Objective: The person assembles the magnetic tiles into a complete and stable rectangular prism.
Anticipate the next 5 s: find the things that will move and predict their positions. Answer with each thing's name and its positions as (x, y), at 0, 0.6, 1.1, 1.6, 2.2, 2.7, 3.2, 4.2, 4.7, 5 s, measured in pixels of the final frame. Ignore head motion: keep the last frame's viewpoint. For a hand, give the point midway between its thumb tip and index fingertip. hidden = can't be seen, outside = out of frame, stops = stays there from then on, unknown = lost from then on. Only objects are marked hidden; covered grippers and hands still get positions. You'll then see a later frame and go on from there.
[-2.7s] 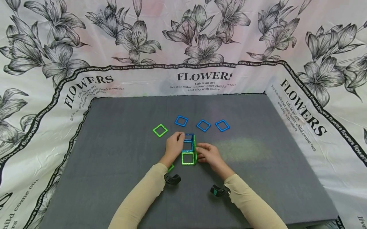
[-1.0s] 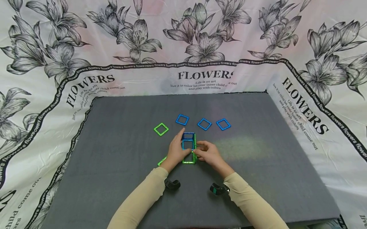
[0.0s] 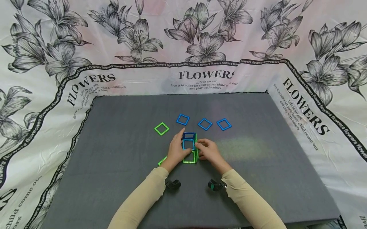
green square magnetic tile: (162, 128) (162, 128) (163, 129) (164, 129) (164, 130) (167, 136) (175, 140) (182, 142) stops
left hand: (190, 138) (187, 134) (168, 123) (169, 127) (169, 127) (172, 131) (180, 135) (186, 136) stops

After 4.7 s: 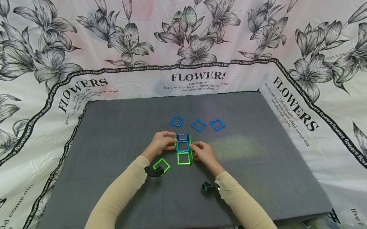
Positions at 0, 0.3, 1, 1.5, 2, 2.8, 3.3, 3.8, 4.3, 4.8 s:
left hand: (180, 137) (180, 137) (181, 137) (181, 136) (183, 133) (182, 134) (182, 135) (180, 134) (180, 134) (172, 150)

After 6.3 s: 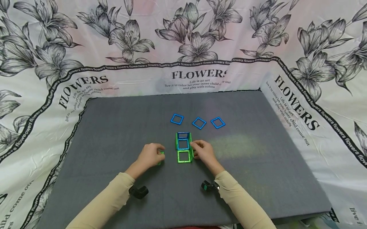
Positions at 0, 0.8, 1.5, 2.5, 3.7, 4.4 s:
green square magnetic tile: (161, 156) (170, 155) (175, 154) stops
left hand: (167, 152) (174, 148) (178, 147) (180, 147) stops

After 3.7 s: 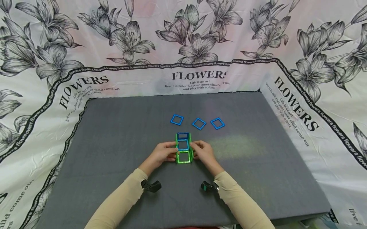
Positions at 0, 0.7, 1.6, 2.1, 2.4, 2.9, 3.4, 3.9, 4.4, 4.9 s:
left hand: (180, 146) (182, 146) (182, 147) (181, 144) (181, 141) (181, 141) (180, 141) (182, 136) stops

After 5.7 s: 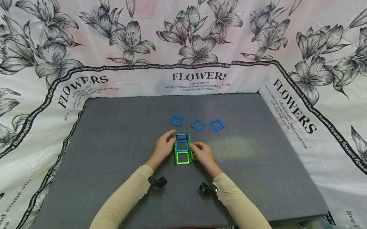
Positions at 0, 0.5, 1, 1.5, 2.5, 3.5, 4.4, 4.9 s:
green square magnetic tile: (191, 156) (191, 156) (191, 155) (191, 156) (192, 153) (189, 140) stops
green square magnetic tile: (175, 142) (175, 142) (175, 143) (175, 143) (174, 144) (175, 154) stops
green square magnetic tile: (175, 157) (175, 157) (175, 157) (175, 157) (176, 157) (188, 154) stops
left hand: (178, 134) (179, 145) (179, 141) (182, 130) (181, 130) (173, 137) (172, 146) (174, 147)
right hand: (193, 144) (193, 143) (193, 144) (195, 153) (200, 153) (203, 137) (201, 135) (211, 127)

